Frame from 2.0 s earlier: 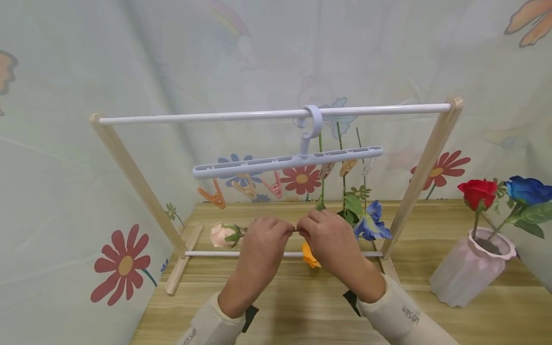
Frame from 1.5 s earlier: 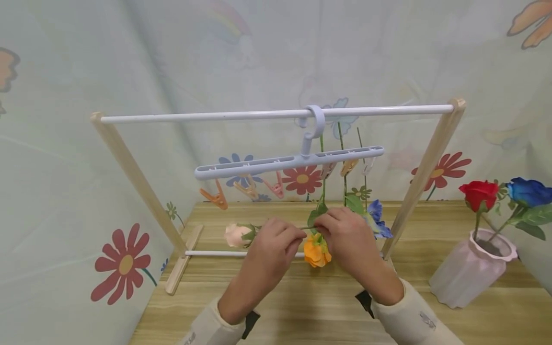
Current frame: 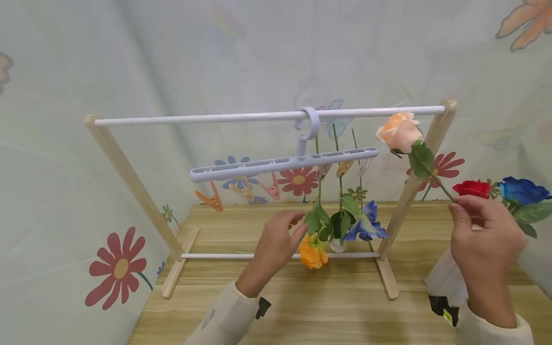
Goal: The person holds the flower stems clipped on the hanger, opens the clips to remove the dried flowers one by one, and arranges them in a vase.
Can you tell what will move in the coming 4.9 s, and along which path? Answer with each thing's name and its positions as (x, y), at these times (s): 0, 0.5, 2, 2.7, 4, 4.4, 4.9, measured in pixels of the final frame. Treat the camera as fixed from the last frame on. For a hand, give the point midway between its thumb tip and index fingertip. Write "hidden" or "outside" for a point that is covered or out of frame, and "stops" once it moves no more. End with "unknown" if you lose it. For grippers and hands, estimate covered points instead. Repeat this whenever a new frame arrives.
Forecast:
peach rose: (402, 134) (455, 128) (465, 201) stops
orange rose: (314, 250) (314, 250) (312, 256) (309, 261) (315, 275) stops
light blue clip hanger: (286, 164) (286, 164) (286, 164) (286, 164) (297, 164) stops
left hand: (302, 219) (310, 205) (317, 194) (319, 196) (324, 200) stops
right hand: (446, 197) (491, 195) (479, 205) (380, 197) (326, 177) stops

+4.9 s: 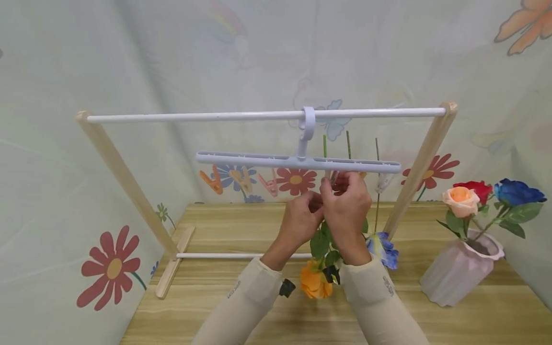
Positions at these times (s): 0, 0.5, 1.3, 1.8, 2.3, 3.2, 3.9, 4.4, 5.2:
orange rose: (317, 277) (312, 282) (285, 290) (263, 292) (250, 288) (211, 241) (216, 231) (226, 210) (376, 110)
left hand: (321, 202) (318, 205) (302, 222) (291, 233) (286, 231) (296, 228) (297, 228) (309, 229) (317, 216)
right hand: (325, 177) (323, 179) (326, 177) (326, 177) (335, 178) (300, 228) (305, 230) (318, 223) (397, 202)

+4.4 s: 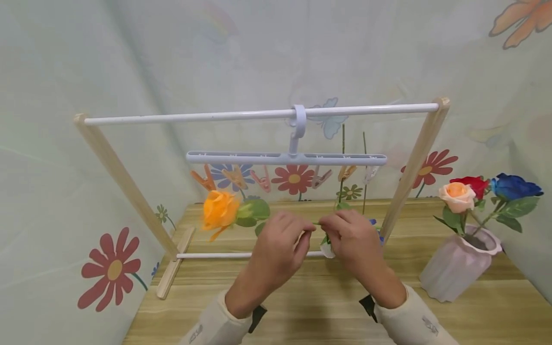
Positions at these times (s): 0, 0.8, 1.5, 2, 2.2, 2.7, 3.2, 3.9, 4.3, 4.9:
orange rose: (223, 210) (370, 108) (521, 84) (539, 105) (515, 162) (507, 198) (507, 206) stops
white rose: (328, 248) (328, 248) (328, 248) (328, 248) (329, 251) (327, 255) (330, 258) (337, 262) (338, 264) (339, 269)
left hand: (305, 228) (314, 214) (328, 193) (336, 192) (336, 192) (337, 195) (340, 196) (344, 197) stops
right hand: (315, 221) (393, 199) (469, 195) (480, 206) (487, 207) (485, 207) (418, 199) (358, 180) (353, 175) (349, 175)

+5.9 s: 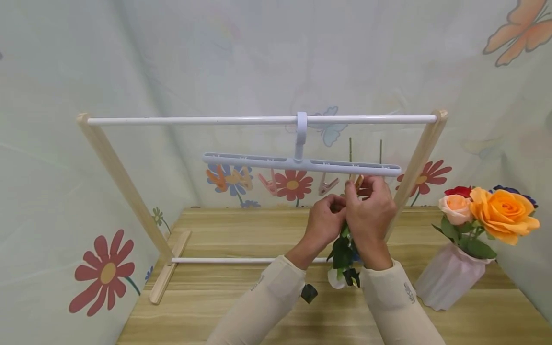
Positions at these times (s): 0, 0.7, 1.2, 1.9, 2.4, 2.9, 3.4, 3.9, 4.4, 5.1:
white rose: (337, 276) (327, 277) (302, 281) (289, 270) (234, 265) (236, 241) (244, 236) (249, 229) (270, 203) (353, 157)
pale orange clip: (356, 181) (360, 180) (365, 179) (355, 197) stops
left hand: (343, 206) (341, 210) (330, 222) (313, 234) (299, 238) (309, 235) (314, 239) (317, 237) (332, 247) (342, 241)
right hand: (349, 180) (350, 179) (351, 178) (354, 186) (356, 198) (320, 239) (321, 243) (326, 240) (344, 234) (392, 229)

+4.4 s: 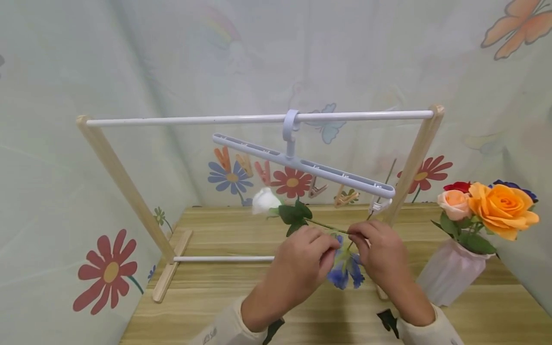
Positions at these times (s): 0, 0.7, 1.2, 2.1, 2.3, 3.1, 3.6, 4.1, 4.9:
white rose: (267, 201) (347, 154) (453, 122) (462, 154) (481, 189) stops
blue iris: (345, 267) (345, 267) (345, 267) (351, 272) (351, 274) (351, 277) (354, 274) (355, 276) (349, 277)
white clip: (380, 206) (380, 206) (380, 206) (380, 206) (380, 206) (380, 206) (379, 196) (378, 193) (377, 191)
left hand: (329, 245) (340, 239) (360, 232) stops
right hand: (342, 231) (390, 226) (445, 213) (485, 214) (502, 213) (425, 207) (377, 190) (374, 188) (373, 186)

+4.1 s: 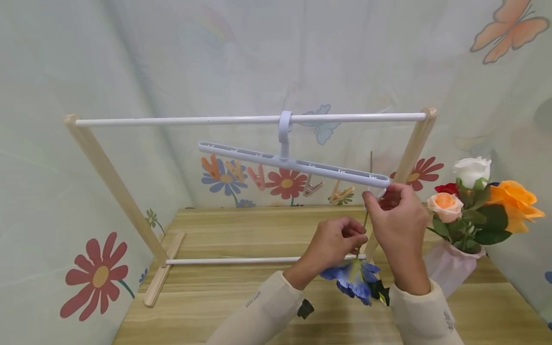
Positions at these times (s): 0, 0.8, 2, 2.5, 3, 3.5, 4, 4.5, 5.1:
blue iris: (353, 278) (348, 279) (316, 273) (291, 233) (293, 229) (294, 228) (311, 222) (386, 204) (514, 178)
left hand: (358, 234) (354, 235) (336, 239) (332, 235) (329, 235) (330, 236) (350, 258) (365, 263) (399, 262)
right hand: (369, 189) (368, 187) (364, 203) (351, 223) (340, 239) (340, 242) (353, 240) (392, 234) (462, 213)

